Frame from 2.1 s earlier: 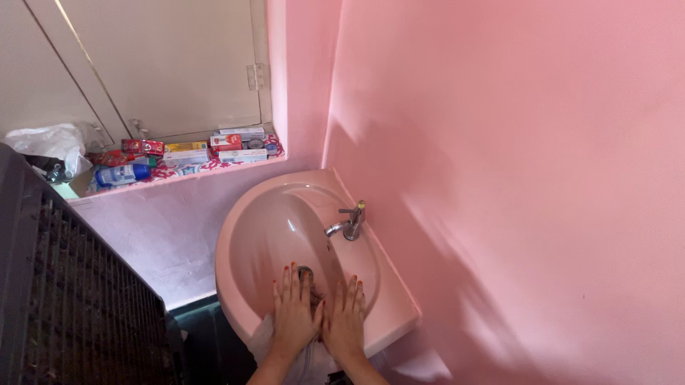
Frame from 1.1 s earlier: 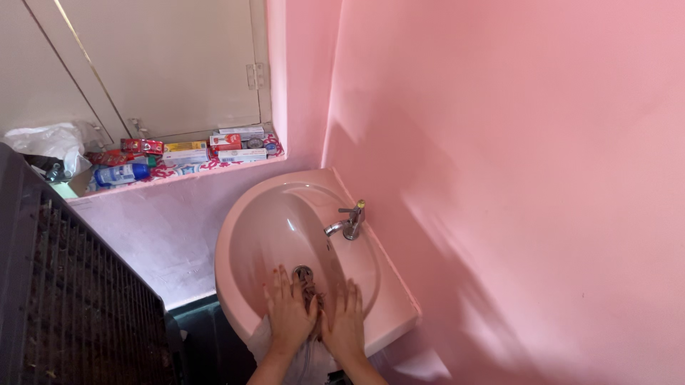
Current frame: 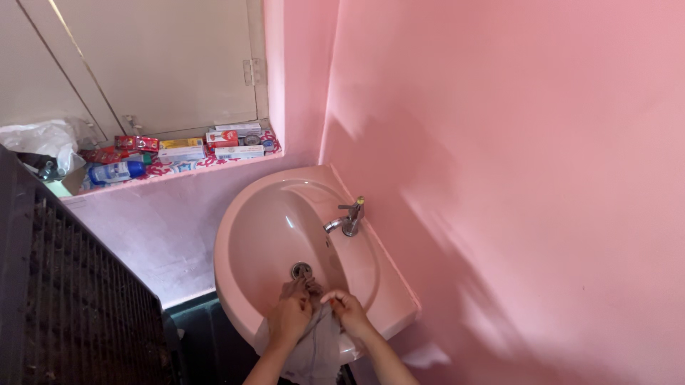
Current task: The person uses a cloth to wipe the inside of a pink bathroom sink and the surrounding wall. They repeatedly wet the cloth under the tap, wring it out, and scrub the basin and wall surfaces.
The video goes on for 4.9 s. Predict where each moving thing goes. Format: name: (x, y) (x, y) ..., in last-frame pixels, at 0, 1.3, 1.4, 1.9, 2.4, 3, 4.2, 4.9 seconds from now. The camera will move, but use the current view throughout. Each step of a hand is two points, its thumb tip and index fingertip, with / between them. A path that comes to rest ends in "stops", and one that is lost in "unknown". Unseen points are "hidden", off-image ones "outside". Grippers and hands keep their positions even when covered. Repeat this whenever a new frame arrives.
grey-brown cloth: (312, 336) (308, 177) (315, 168) (313, 160) (312, 171) (309, 164) (311, 116) (324, 157)
left hand: (309, 305)/(305, 308) (304, 147)/(311, 147) (302, 132)/(298, 130) (310, 126)/(312, 91) (311, 143)/(317, 142) (307, 111)/(305, 112) (324, 77)/(338, 64) (266, 115)/(263, 106)
right hand: (332, 302)/(322, 304) (353, 170)/(353, 151) (365, 175)/(368, 152) (433, 169)/(384, 183) (393, 138)/(398, 119) (375, 147)/(385, 127) (306, 183)/(319, 176) (397, 143)/(398, 137)

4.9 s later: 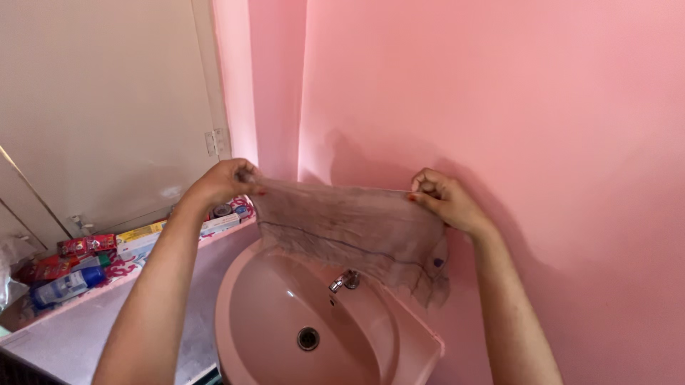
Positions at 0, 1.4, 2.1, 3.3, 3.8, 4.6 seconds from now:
grey-brown cloth: (349, 231) (367, 225) (372, 229) (315, 218) (338, 214) (318, 213)
left hand: (261, 190)/(254, 180) (338, 212)/(329, 193) (344, 216)/(347, 199) (286, 186)/(314, 194) (300, 182)/(295, 187) (278, 149)/(277, 145)
right hand: (413, 196)/(413, 191) (410, 172)/(414, 161) (386, 193)/(394, 180) (377, 191)/(383, 160) (386, 175)/(387, 165) (354, 202)/(342, 197)

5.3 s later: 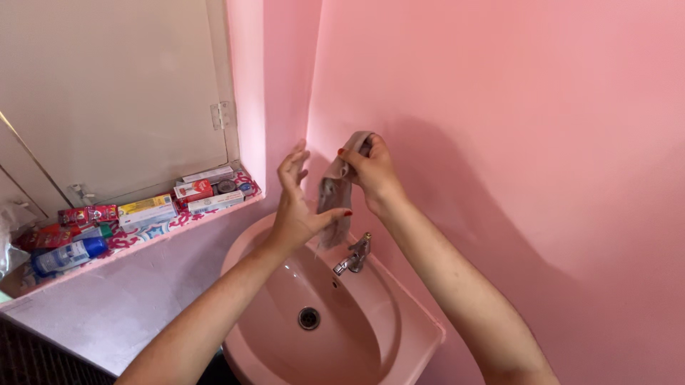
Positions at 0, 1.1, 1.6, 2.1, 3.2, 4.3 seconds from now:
grey-brown cloth: (338, 188) (326, 234) (324, 222) (286, 225) (270, 219) (275, 224)
left hand: (345, 207)/(300, 154) (299, 199)/(302, 191) (274, 239)/(278, 218) (264, 241)/(258, 212) (262, 236)/(250, 213) (238, 263)/(232, 264)
right hand: (343, 149)/(352, 140) (329, 221)/(333, 214) (303, 236)/(323, 220) (285, 239)/(280, 217) (269, 216)/(270, 209) (267, 220)/(276, 225)

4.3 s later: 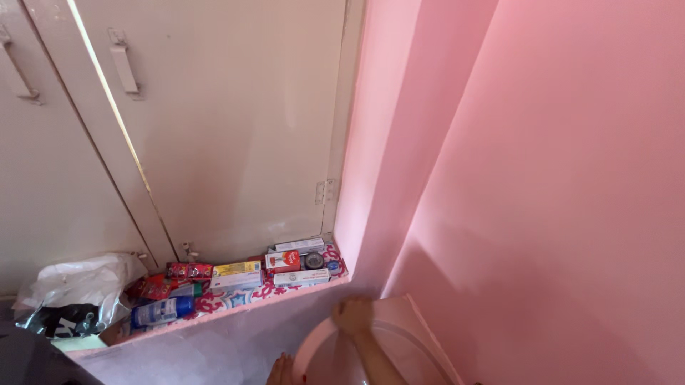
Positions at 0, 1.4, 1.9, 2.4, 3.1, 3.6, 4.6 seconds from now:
grey-brown cloth: (342, 310) (284, 371) (314, 324) (299, 329) (293, 344) outside (351, 326)
left hand: (296, 346)/(288, 341) (286, 372)/(273, 357) (284, 378)/(272, 361) outside/(274, 375) outside outside/(322, 368) (325, 358)/(309, 329)
right hand: (335, 304)/(343, 310) (281, 374)/(280, 367) (305, 326)/(311, 325) (290, 337)/(296, 334) (281, 366)/(280, 340) outside (354, 341)/(355, 316)

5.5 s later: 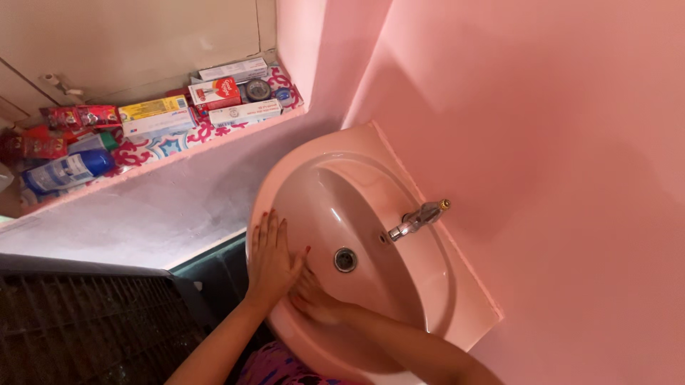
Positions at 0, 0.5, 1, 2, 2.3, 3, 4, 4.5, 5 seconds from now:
grey-brown cloth: (303, 287) (302, 202) (355, 176) (359, 171) (383, 185) (443, 186) (407, 244) (414, 254) (414, 219)
left hand: (306, 247)/(282, 219) (306, 249)/(283, 222) (309, 256)/(296, 230) (313, 207)/(318, 179) (346, 213)/(357, 192) (405, 226)/(403, 193) (383, 231)/(393, 211) (384, 227)/(393, 206) (382, 226)/(390, 206)
right hand: (297, 299)/(289, 273) (293, 220)/(302, 192) (345, 188)/(358, 166) (349, 179)/(359, 162) (370, 196)/(389, 181) (437, 198)/(437, 189) (402, 261)/(418, 239) (419, 273)/(419, 255) (414, 227)/(412, 212)

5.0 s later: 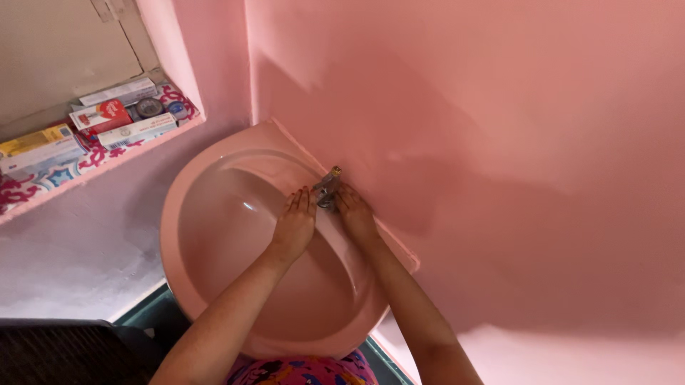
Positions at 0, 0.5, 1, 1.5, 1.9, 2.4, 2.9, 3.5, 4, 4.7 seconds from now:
grey-brown cloth: (340, 199) (387, 247) (328, 210) (344, 268) (334, 235) (374, 372) (398, 270) outside outside (172, 292)
left hand: (307, 212)/(309, 191) (305, 211)/(307, 188) (308, 209)/(311, 186) (310, 293)/(295, 259) (313, 317)/(297, 291) (347, 345)/(325, 330) (356, 350)/(329, 340) (341, 369)/(336, 357) outside (194, 344)/(169, 333)
right hand: (343, 206)/(337, 193) (396, 261)/(393, 240) (330, 219)/(333, 195) (341, 291)/(349, 261) (333, 252)/(318, 232) outside/(371, 370) (401, 284)/(395, 267) outside outside (173, 302)/(161, 273)

